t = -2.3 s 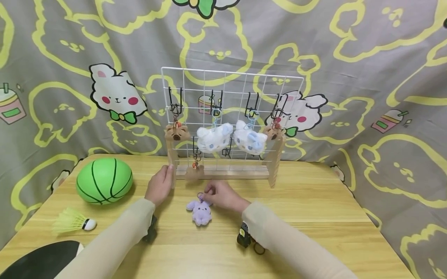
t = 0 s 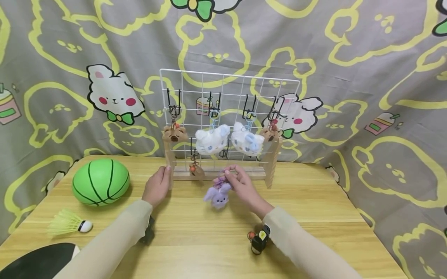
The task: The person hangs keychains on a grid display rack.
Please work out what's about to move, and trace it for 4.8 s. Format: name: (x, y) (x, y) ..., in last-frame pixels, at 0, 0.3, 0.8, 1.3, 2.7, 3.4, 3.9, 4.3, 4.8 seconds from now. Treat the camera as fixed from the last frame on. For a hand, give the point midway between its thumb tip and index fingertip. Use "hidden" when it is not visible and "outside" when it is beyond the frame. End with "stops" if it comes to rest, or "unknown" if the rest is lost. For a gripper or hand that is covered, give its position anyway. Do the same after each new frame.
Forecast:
purple plush bunny keychain: (219, 197) (224, 190) (222, 183) (224, 182) (224, 172) stops
brown plush capybara keychain: (257, 234) (257, 234) (257, 234) (257, 234) (257, 234) (257, 234) (265, 241) (266, 241) (273, 243)
right hand: (224, 173) (231, 166) (230, 158) (231, 159) (242, 174) (246, 231) (256, 255) (258, 255) (260, 252)

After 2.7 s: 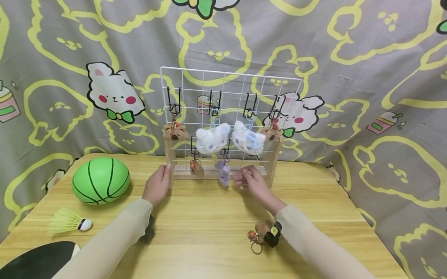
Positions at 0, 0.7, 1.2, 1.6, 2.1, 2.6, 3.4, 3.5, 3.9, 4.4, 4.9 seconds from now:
brown plush capybara keychain: (263, 231) (263, 231) (266, 241) (267, 242) (271, 244) (276, 249) (274, 232) (272, 227) (267, 206) (265, 183) (261, 180)
right hand: (242, 173) (246, 230) (257, 254) (258, 254) (260, 252) (262, 239) (260, 209) (260, 204) (263, 182) (264, 158) (262, 157)

